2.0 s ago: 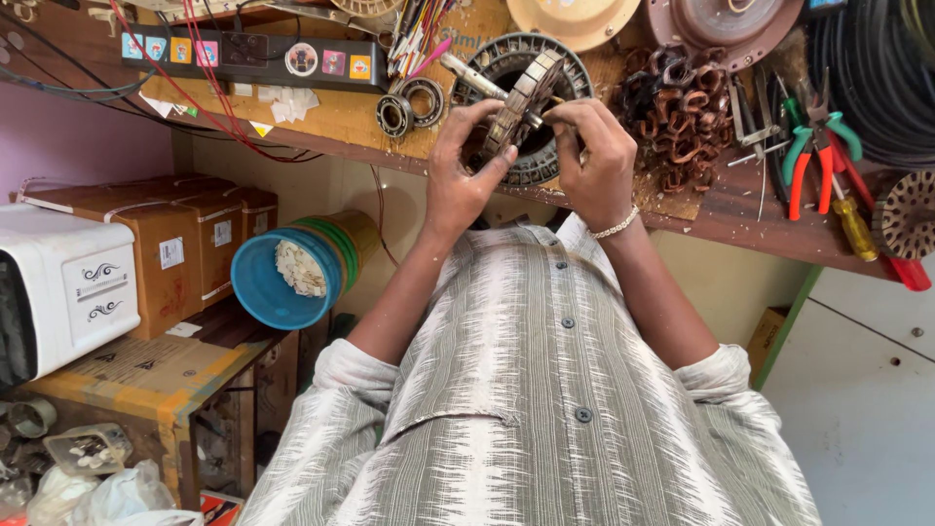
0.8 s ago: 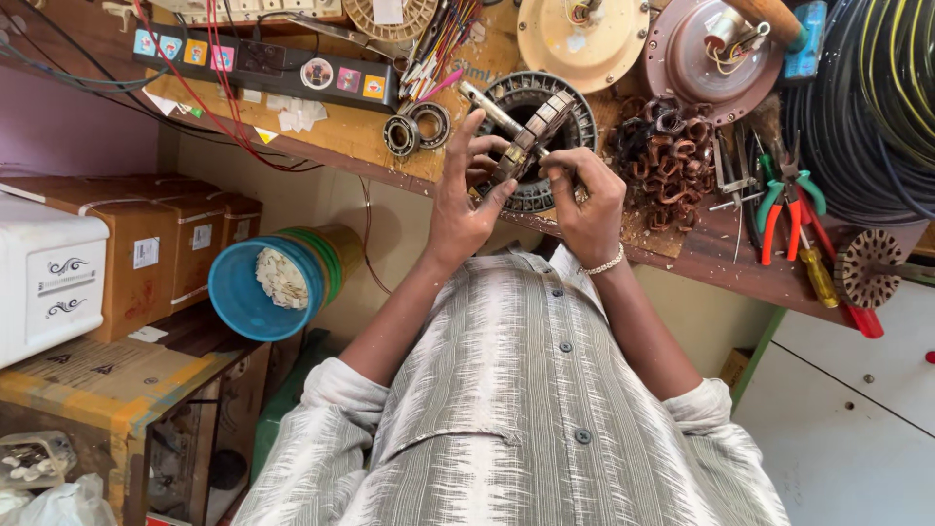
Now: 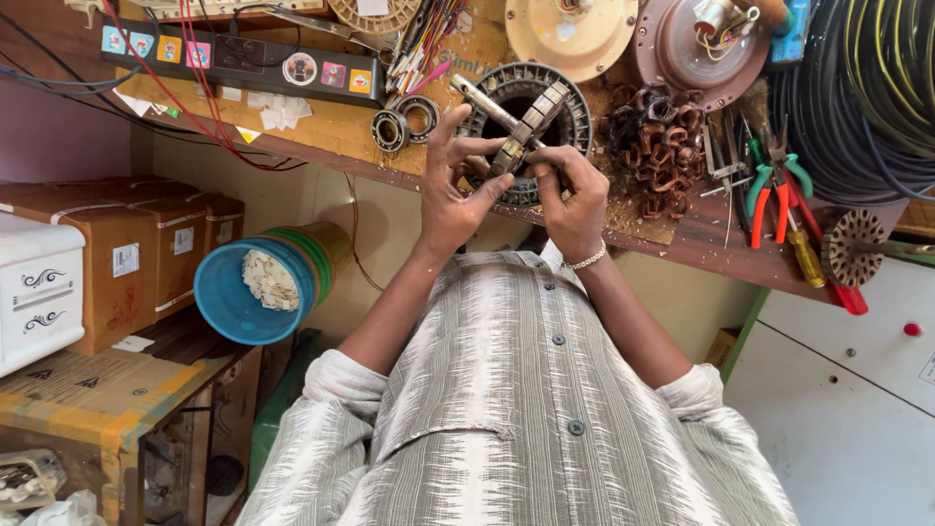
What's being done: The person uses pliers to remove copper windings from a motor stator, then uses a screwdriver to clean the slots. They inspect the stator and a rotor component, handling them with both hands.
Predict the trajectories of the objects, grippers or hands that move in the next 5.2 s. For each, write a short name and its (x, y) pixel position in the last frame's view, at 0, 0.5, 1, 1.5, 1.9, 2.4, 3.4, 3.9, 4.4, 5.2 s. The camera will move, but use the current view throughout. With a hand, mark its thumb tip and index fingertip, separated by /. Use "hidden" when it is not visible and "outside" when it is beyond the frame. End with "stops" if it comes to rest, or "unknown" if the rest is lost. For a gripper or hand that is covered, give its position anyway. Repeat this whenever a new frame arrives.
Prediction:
grey slotted stator with shaft: (529, 129) (523, 129) (522, 127) (525, 132) (545, 139) (546, 161) (531, 156) (526, 118) (512, 120) (518, 177)
left hand: (515, 178)/(464, 100) (509, 176)/(450, 79) (508, 177)/(439, 80) (514, 177)/(445, 85) (513, 197)/(512, 154) (532, 227)/(537, 195) (488, 72)/(490, 55) (447, 15)/(455, 2) (473, 41)/(457, 11) (495, 105)/(490, 82)
right hand: (540, 161)/(535, 158) (522, 155)/(538, 139) (520, 151)/(532, 141) (562, 148)/(568, 143) (625, 159)/(614, 157) (656, 160)/(646, 157) (692, 169)/(681, 166) (709, 152)/(695, 150) (694, 170)/(683, 169) (573, 180)/(535, 182)

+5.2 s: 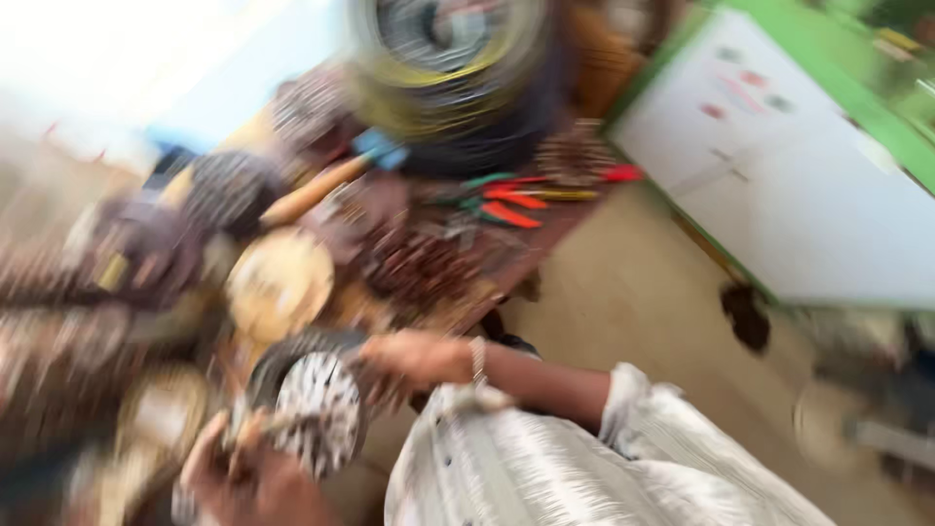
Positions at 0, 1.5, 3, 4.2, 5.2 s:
grey slotted stator with shaft: (317, 409) (564, 315) (513, 339) (484, 324) (492, 319)
brownish slotted stator with shaft: (574, 153) (574, 153) (592, 111) (570, 142) (570, 142)
left hand: (247, 406)/(229, 402) (538, 375)/(516, 356) (520, 367)/(495, 353) (493, 353)/(460, 346) (497, 343)/(455, 338)
right hand: (363, 357)/(357, 377) (580, 296)/(558, 299) (608, 80)/(585, 83) (581, 99)/(582, 73) (589, 211)/(584, 217)

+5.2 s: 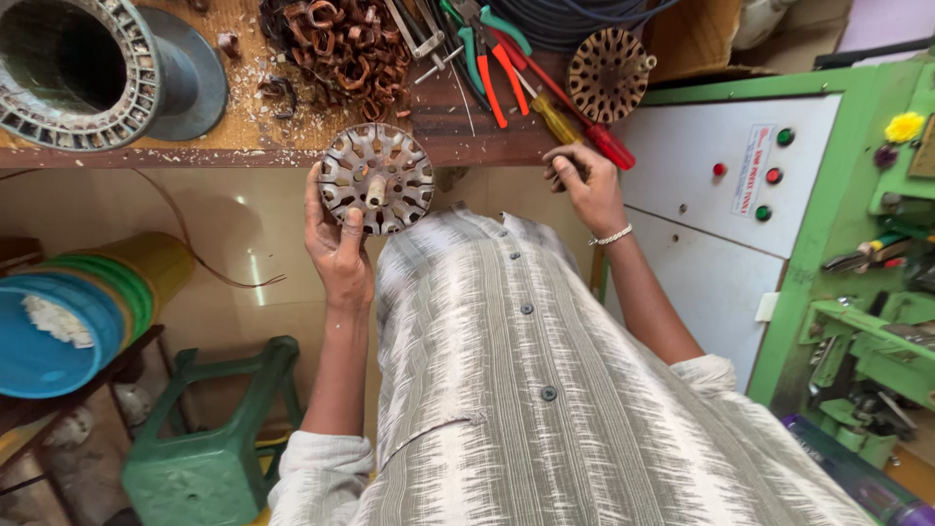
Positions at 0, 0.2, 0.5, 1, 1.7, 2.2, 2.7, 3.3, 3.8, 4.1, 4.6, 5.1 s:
grey slotted stator with shaft: (375, 178) (379, 168) (383, 155) (424, 146) (443, 110) (435, 98) outside hidden hidden hidden hidden hidden
brownish slotted stator with shaft: (608, 75) (608, 75) (608, 75) (642, 84) (621, 80) (667, 75) (641, 99) (555, 107) (527, 69) (541, 95) (545, 131) (550, 130)
left hand: (360, 207)/(320, 164) (369, 196)/(328, 153) (378, 189)/(340, 136) (408, 165)/(386, 116) (429, 116)/(400, 71) (416, 110)/(420, 75) (374, 37)/(431, 22) (502, 114)/(497, 61) (475, 102)/(456, 57) (504, 119)/(483, 43) (534, 113)/(528, 85) (525, 86)/(543, 74)
right hand: (558, 160)/(548, 161) (546, 167)/(537, 167) (641, 103)/(650, 99) (709, 59)/(683, 60) (660, 79)/(632, 55) (679, 75)/(653, 52) (671, 88)/(646, 59) (592, 68)/(555, 53) (577, 104)/(548, 94) (581, 116)/(583, 107) (613, 117)/(583, 80) (600, 88)/(556, 91)

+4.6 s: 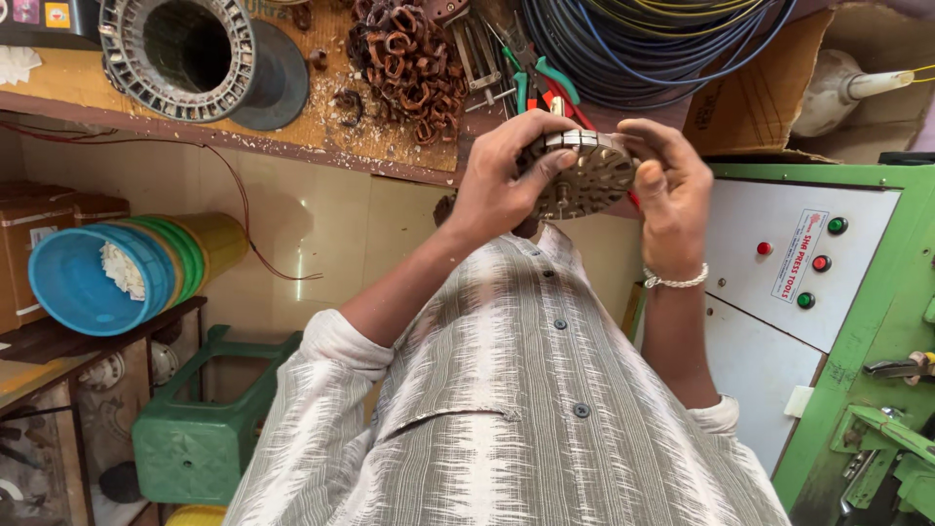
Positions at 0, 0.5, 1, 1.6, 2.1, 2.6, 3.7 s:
brownish slotted stator with shaft: (580, 172) (587, 173) (575, 183) (515, 161) (463, 202) (268, 151) (193, 24)
left hand: (572, 154)/(570, 127) (564, 126)/(585, 118) (546, 149)/(556, 119) (478, 147)/(472, 119) (448, 216)/(444, 188) (254, 173)/(236, 150) (198, 52)/(161, 12)
right hand: (646, 168)/(626, 132) (644, 144)/(601, 140) (566, 140)/(540, 134) (595, 136)/(562, 124) (492, 193)/(483, 172) (624, 111)/(628, 107) (461, 142)/(456, 137)

